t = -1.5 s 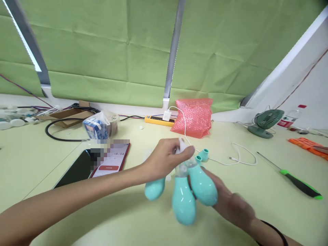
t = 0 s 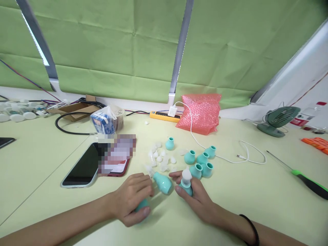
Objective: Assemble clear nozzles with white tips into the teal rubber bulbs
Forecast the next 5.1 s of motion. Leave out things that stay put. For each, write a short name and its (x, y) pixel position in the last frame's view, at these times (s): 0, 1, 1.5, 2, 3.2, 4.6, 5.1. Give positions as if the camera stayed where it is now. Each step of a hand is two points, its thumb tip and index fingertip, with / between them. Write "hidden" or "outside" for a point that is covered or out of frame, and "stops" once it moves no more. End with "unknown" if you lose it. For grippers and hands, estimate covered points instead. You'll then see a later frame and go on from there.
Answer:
teal rubber bulb: (187, 189) (186, 199) (186, 194) (177, 195) (153, 198) (153, 190) (168, 188)
teal rubber bulb: (142, 204) (159, 201) stops
clear nozzle: (187, 178) (176, 190) (178, 185) (169, 182) (158, 175) (154, 176) (177, 178)
left hand: (149, 207)/(150, 205) (171, 188)/(167, 190) (167, 177)/(170, 168) (169, 188)/(172, 185) (157, 179)/(161, 186) (167, 182)/(163, 190) (175, 192)/(171, 196)
right hand: (177, 187)/(175, 182) (178, 200)/(181, 204) (181, 190)/(180, 192) (170, 198)/(174, 190) (170, 182)/(162, 183) (173, 158)/(172, 162) (168, 176)/(183, 184)

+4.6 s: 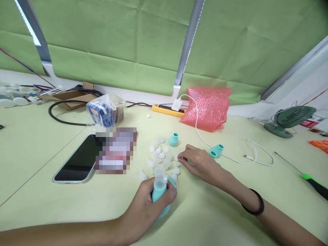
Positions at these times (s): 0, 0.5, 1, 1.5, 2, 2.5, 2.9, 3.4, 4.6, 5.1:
teal rubber bulb: (160, 198) (179, 196) (177, 199) (180, 180) (193, 139) (194, 140) (197, 140) stops
teal rubber bulb: (173, 186) (173, 186) (173, 186) (173, 186) (173, 186) (172, 182) (171, 179) (199, 171) (199, 178) (200, 185)
clear nozzle: (160, 178) (189, 183) (193, 170) (179, 157) hidden hidden hidden hidden hidden hidden
clear nozzle: hidden hidden hidden hidden hidden hidden (165, 168) (183, 163) (183, 159) (187, 160)
left hand: (177, 187)/(171, 196) (184, 199)/(180, 204) (186, 203)/(178, 208) (183, 191)/(182, 170) (183, 189)/(189, 178) (170, 197)/(172, 191) (178, 209)/(187, 197) (182, 179)/(167, 172) (168, 153)/(172, 147) (185, 166)/(185, 167)
right hand: (181, 157)/(179, 161) (178, 180)/(197, 191) (186, 157)/(202, 167) (181, 154)/(182, 159) (195, 138)/(197, 134) (197, 137)/(197, 133) (185, 154)/(184, 158) (184, 170)/(190, 175) (184, 160)/(186, 161) (191, 158)/(191, 165)

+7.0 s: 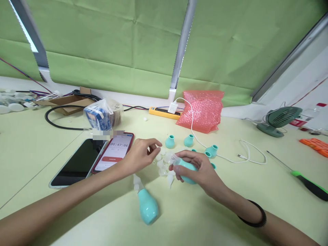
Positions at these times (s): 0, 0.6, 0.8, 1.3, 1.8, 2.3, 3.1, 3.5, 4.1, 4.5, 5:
teal rubber bulb: (188, 172) (186, 184) (190, 185) (187, 191) (188, 140) (182, 143) stops
teal rubber bulb: (148, 206) (148, 206) (148, 206) (148, 206) (148, 210) (144, 216) (150, 194) (167, 181) (152, 171) (154, 174) (157, 187)
clear nozzle: (175, 161) (167, 177) (163, 152) (159, 145) stops
clear nozzle: (137, 184) (137, 184) (137, 184) (137, 184) (143, 181) (149, 179) (175, 180) (181, 180) (171, 154) (168, 153) (172, 164)
left hand: (161, 151)/(162, 154) (174, 159)/(156, 181) (167, 144)/(153, 160) (160, 148)/(161, 143) (134, 215)/(148, 205) (143, 228)/(143, 214) (143, 195)/(157, 193) (178, 184)/(175, 175) (171, 150)/(168, 157) (169, 150)/(167, 160) (174, 158)/(172, 169)
right hand: (174, 169)/(176, 163) (173, 200)/(183, 183) (178, 206)/(183, 187) (179, 201)/(177, 189) (188, 136)/(193, 133) (185, 143)/(184, 143) (174, 169)/(187, 182) (189, 169)/(199, 184) (173, 156)/(180, 158) (179, 160)/(178, 158) (179, 172)/(177, 170)

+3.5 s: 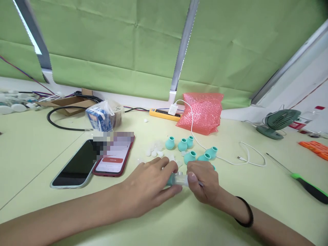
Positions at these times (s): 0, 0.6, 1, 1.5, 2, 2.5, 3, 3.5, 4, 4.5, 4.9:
teal rubber bulb: (168, 180) (154, 171) (156, 174) (159, 186) (159, 188) (159, 190) (158, 189) (156, 188) (155, 186) (156, 182) (157, 184)
clear nozzle: (181, 180) (171, 154) (169, 154) (173, 165) (173, 165) (173, 165) (171, 165) (171, 165) (169, 165) (171, 161) (170, 159)
left hand: (179, 184)/(175, 175) (171, 151)/(168, 158) (170, 151)/(168, 161) (174, 158)/(172, 170) (175, 158)/(171, 169) (174, 159)/(171, 170) (174, 160)/(170, 170) (173, 159)/(169, 169) (170, 160)/(169, 169) (171, 155)/(168, 166) (169, 153)/(166, 163)
right hand: (189, 170)/(198, 184) (174, 157)/(180, 160) (179, 161)/(178, 159) (179, 172)/(177, 171) (181, 171)/(176, 170) (183, 172)/(178, 172) (182, 176)/(177, 177) (184, 171)/(181, 175) (179, 172)/(175, 175) (180, 164)/(179, 167) (182, 165)/(181, 169)

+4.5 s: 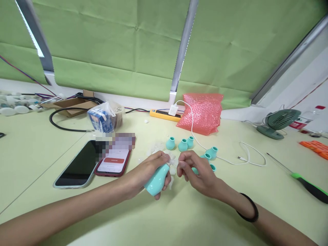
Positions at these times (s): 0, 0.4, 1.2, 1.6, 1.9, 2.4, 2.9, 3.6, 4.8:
teal rubber bulb: (157, 180) (159, 182) (163, 179) (172, 197) (175, 208) (179, 226) (160, 160) (170, 162) (198, 147)
clear nozzle: (172, 161) (170, 158) (173, 158) (189, 197) (190, 194) (193, 189) (196, 145) hidden hidden
small clear plastic cap: hidden hidden hidden (141, 180) (141, 180) (141, 180) (141, 180) hidden (156, 182)
left hand: (172, 155)/(169, 165) (169, 153)/(167, 162) (177, 162)/(178, 169) (185, 209)/(176, 209) (179, 216)/(178, 219) (183, 221)/(174, 211) (168, 166)/(164, 160) (173, 162)/(172, 156) (160, 183)/(159, 181)
right hand: (180, 164)/(180, 167) (182, 164)/(181, 168) (181, 152)/(176, 161) (180, 190)/(195, 203) (181, 196)/(194, 210) (187, 172)/(199, 192) (187, 148)/(194, 146) (172, 173)/(169, 155) (192, 151)/(190, 145)

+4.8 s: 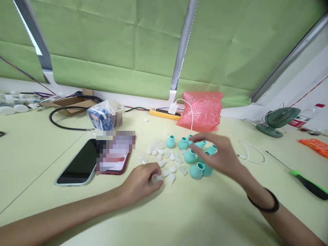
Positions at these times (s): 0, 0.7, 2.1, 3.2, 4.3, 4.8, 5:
small clear plastic cap: (155, 179) (157, 187) (157, 185) (159, 182) (159, 184) stops
left hand: (160, 181)/(158, 178) (160, 189)/(162, 186) (158, 188)/(161, 188) (154, 185)/(161, 180) (156, 187)/(162, 184) (156, 187)/(159, 189) (156, 188)/(161, 185)
right hand: (191, 149)/(189, 143) (169, 171)/(163, 168) (163, 188)/(158, 187) (165, 182)/(160, 182) (164, 187)/(161, 186) stops

